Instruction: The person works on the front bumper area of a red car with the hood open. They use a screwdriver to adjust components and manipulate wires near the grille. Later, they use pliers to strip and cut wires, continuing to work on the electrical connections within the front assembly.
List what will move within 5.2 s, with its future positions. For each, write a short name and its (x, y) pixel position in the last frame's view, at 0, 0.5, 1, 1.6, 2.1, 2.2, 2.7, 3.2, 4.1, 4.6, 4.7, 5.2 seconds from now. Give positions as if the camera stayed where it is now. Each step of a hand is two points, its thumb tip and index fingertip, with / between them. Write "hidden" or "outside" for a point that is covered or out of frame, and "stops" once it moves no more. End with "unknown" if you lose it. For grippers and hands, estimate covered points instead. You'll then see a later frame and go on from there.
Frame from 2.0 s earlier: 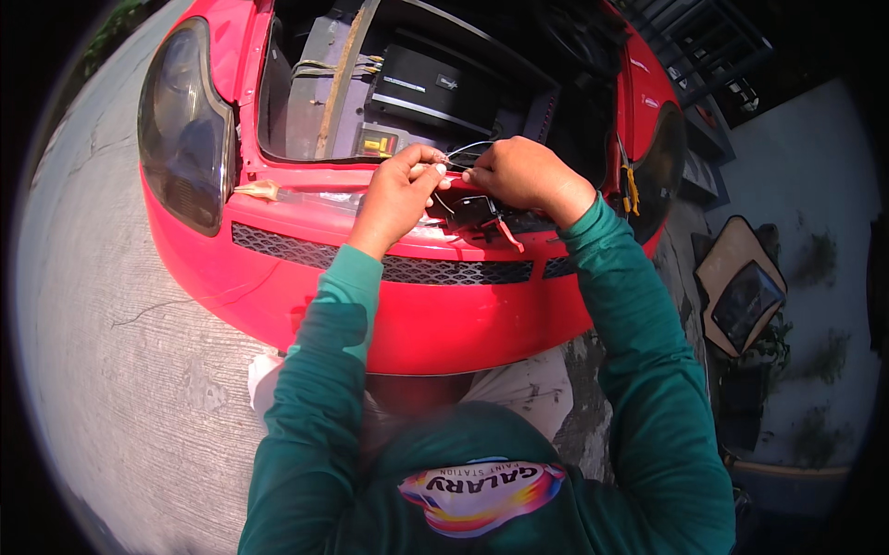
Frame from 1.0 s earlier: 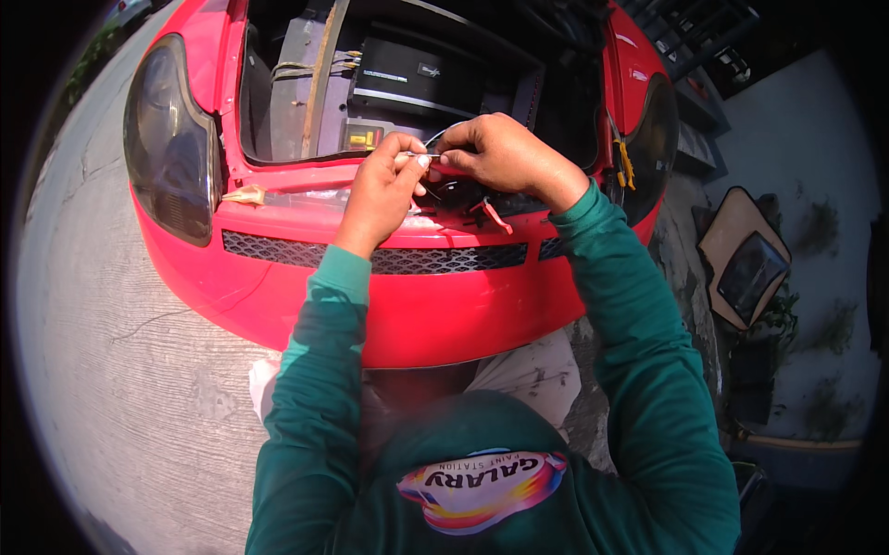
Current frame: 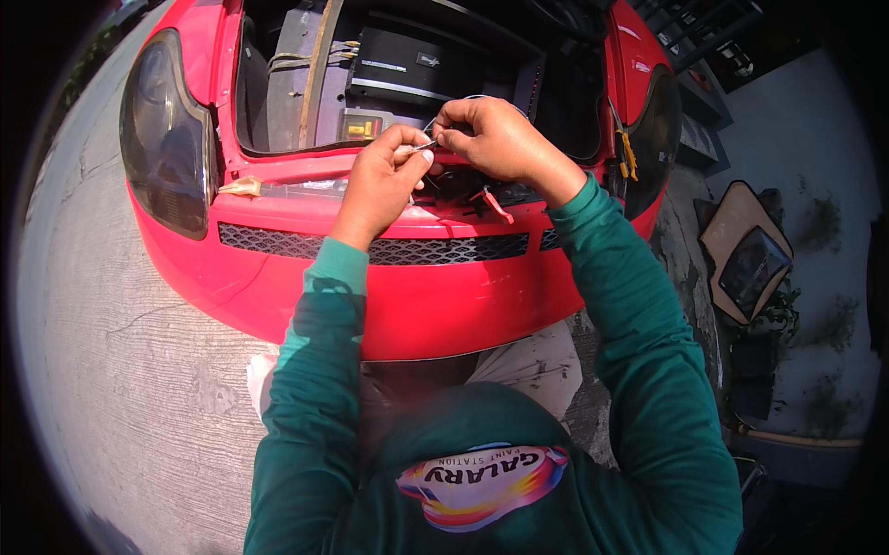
thin silver wire: (431, 123) (441, 96) (429, 118) (439, 105) (424, 134) (423, 134) (433, 94) (422, 121) (427, 83) (423, 139) (423, 139) (438, 91)
right hand: (441, 137)/(443, 133) (442, 141)/(439, 132) (436, 136)/(437, 133) (434, 143)/(434, 138) (432, 132)/(427, 139) (435, 136)/(434, 142) (432, 137)/(427, 128) (436, 138)/(434, 139) (430, 141)/(428, 131) (429, 139)/(428, 143) (428, 140)/(427, 144) (427, 141)/(423, 129)

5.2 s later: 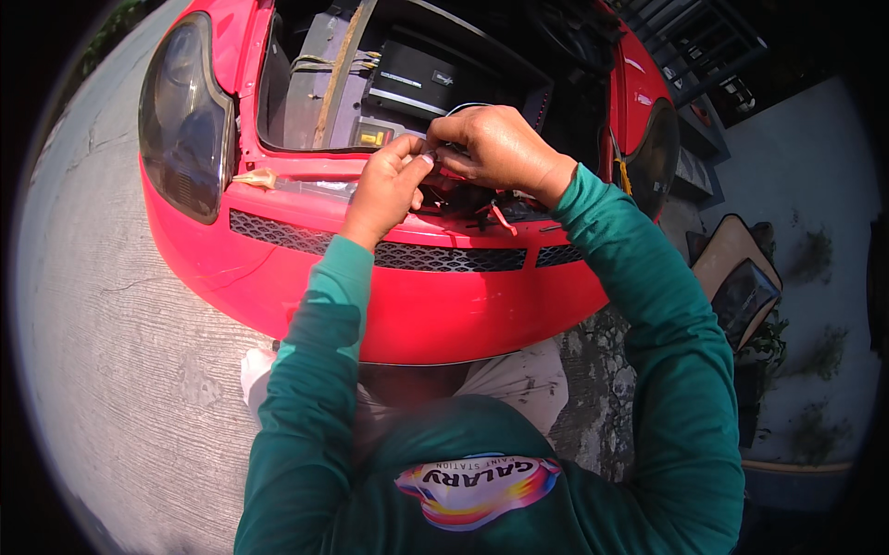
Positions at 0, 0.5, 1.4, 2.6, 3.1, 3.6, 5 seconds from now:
thin silver wire: (456, 108) (433, 148) (429, 144) (416, 151) (419, 143) (426, 149) (432, 157)
left hand: (428, 156)/(436, 159) (430, 151)/(430, 152) (423, 150)/(423, 152) (412, 151)/(413, 150) (408, 141)/(422, 152) (424, 149)/(428, 160) (424, 166)/(426, 153)

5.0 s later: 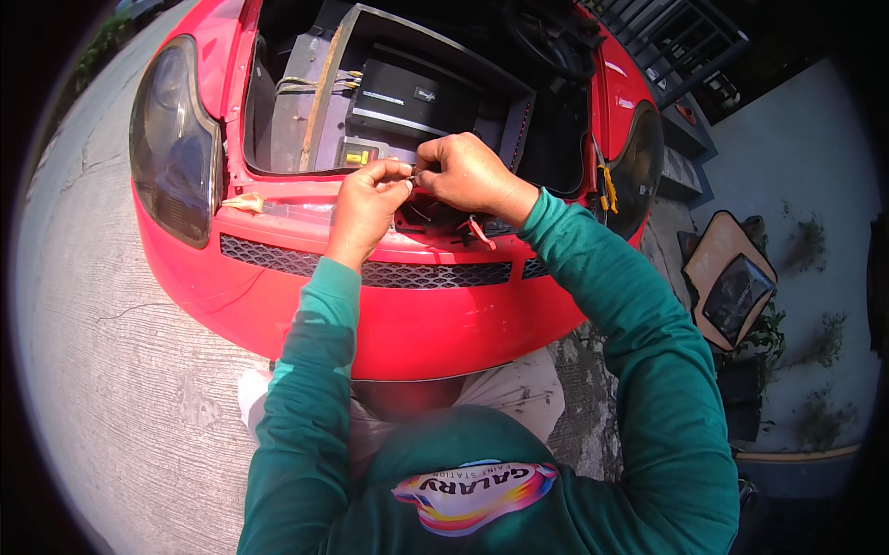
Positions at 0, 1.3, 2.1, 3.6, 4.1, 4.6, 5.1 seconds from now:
thin silver wire: (414, 175) (406, 177) (410, 179) (433, 100) (424, 108) (438, 127) (421, 108)
yellow-handled needle-nose pliers: (607, 176) (607, 176) (607, 176) (499, 139) (426, 155) (478, 165) (471, 158)
right hand: (426, 178)/(422, 174) (417, 186)/(418, 177) (414, 187)/(419, 179) (478, 171)/(467, 143) (442, 171)/(433, 151) (500, 186)/(481, 163) (496, 174)/(482, 153)

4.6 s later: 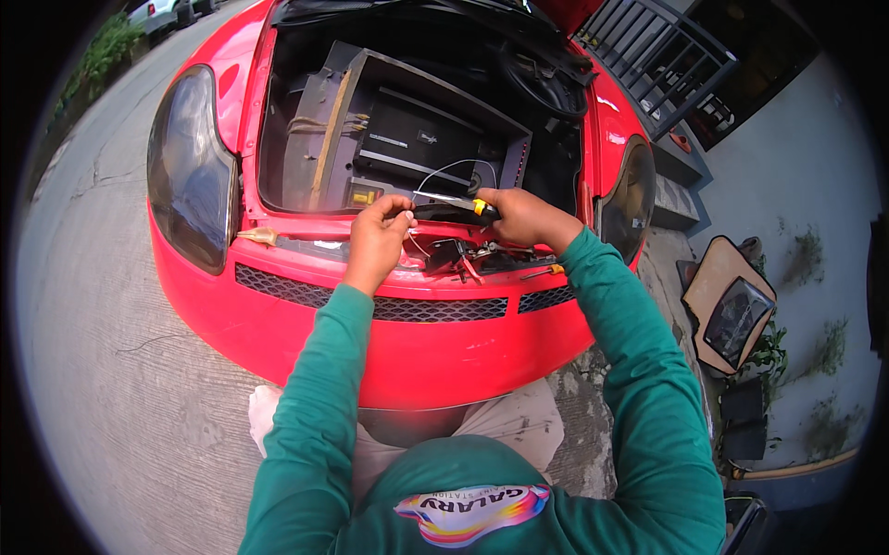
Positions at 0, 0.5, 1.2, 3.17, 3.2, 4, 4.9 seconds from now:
thin silver wire: (439, 171) (424, 152) (420, 143) (412, 151) (412, 148) (405, 167) (408, 179)
yellow-handled needle-nose pliers: (476, 207) (470, 200) (481, 171) (475, 173) (473, 171) (453, 172) (461, 181)
left hand: (410, 214)/(412, 206) (406, 209)/(409, 208) (403, 207)/(407, 204) (391, 199)/(401, 204) (390, 198)/(401, 205) (387, 193)/(401, 203) (387, 191)/(398, 202)
right hand: (497, 226)/(480, 204) (493, 215)/(480, 195) (501, 184)/(497, 169) (502, 181)/(477, 169) (505, 183)/(476, 173) (484, 192)/(461, 193) (488, 198)/(473, 200)

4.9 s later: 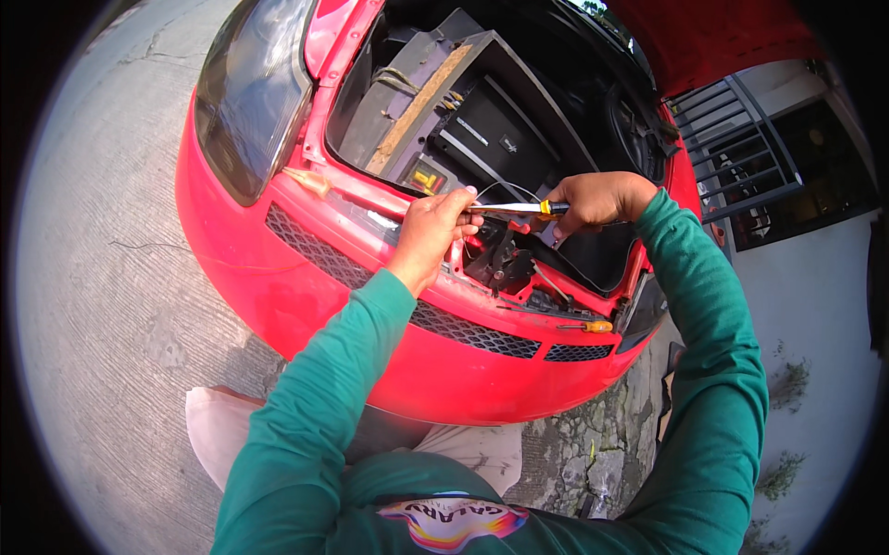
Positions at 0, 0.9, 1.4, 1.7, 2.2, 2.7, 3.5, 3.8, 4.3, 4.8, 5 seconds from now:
thin silver wire: (492, 186) (496, 174) (500, 163) (503, 157) (496, 142) (500, 148) (495, 144) (473, 125) (461, 159) (482, 114) (494, 179)
yellow-handled needle-nose pliers: (542, 210) (541, 208) (543, 199) (555, 205) (537, 198) (535, 203) (571, 152) (560, 136) (494, 146) (469, 172) (508, 159)
left hand: (469, 190)/(473, 205) (470, 192)/(478, 203) (474, 202)/(482, 207) (472, 205)/(480, 207) (478, 207)/(486, 203) (479, 209)/(487, 203) (475, 205)/(481, 195) (484, 206)/(483, 198) (471, 195)/(484, 201) (491, 208)/(497, 204) (492, 209)/(498, 201)
right hand: (562, 239)/(544, 233) (548, 227)/(544, 219) (560, 216)/(556, 198) (565, 227)/(557, 198) (563, 221)/(544, 188) (563, 224)/(546, 200) (562, 189)/(546, 171) (542, 174)/(528, 149) (499, 191)/(475, 168) (499, 190)/(476, 163) (513, 183)/(513, 166)

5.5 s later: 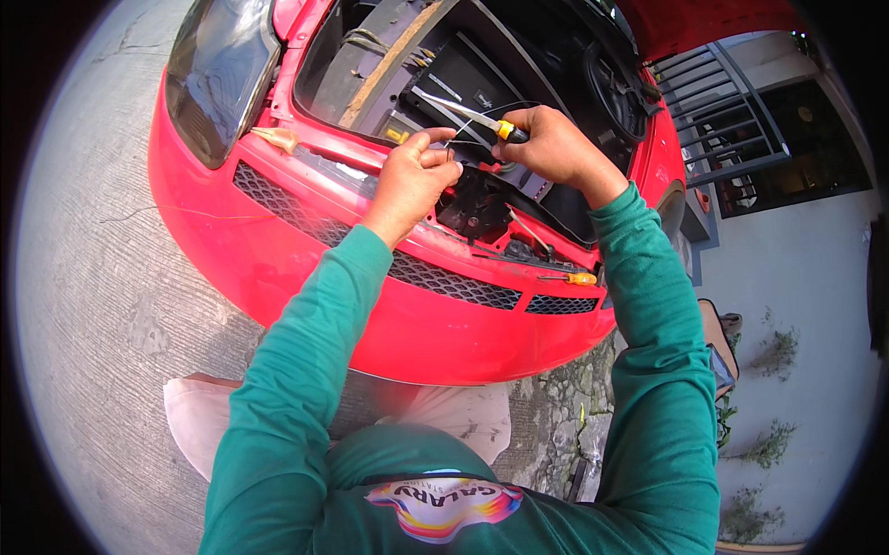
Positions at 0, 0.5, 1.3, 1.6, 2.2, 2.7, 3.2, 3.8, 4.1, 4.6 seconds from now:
thin silver wire: (469, 121) (462, 126) (463, 128) (466, 127) (476, 116) (479, 97) (477, 95) (476, 97) (477, 96) (466, 91)
yellow-handled needle-nose pliers: (501, 129) (490, 124) (480, 108) (480, 110) (510, 104) (541, 139) (515, 142) (513, 147) stops
left hand: (460, 165)/(456, 136) (452, 153)/(445, 144) (446, 148)/(446, 147) stops
right hand: (498, 152)/(499, 143) (487, 148)/(491, 140) (479, 134)/(486, 123) (482, 135)/(487, 119) (507, 120)/(490, 87) (566, 146)/(555, 132) (542, 156)/(531, 135) (525, 166)/(526, 151) (523, 166)/(523, 152) (515, 165)/(518, 153)

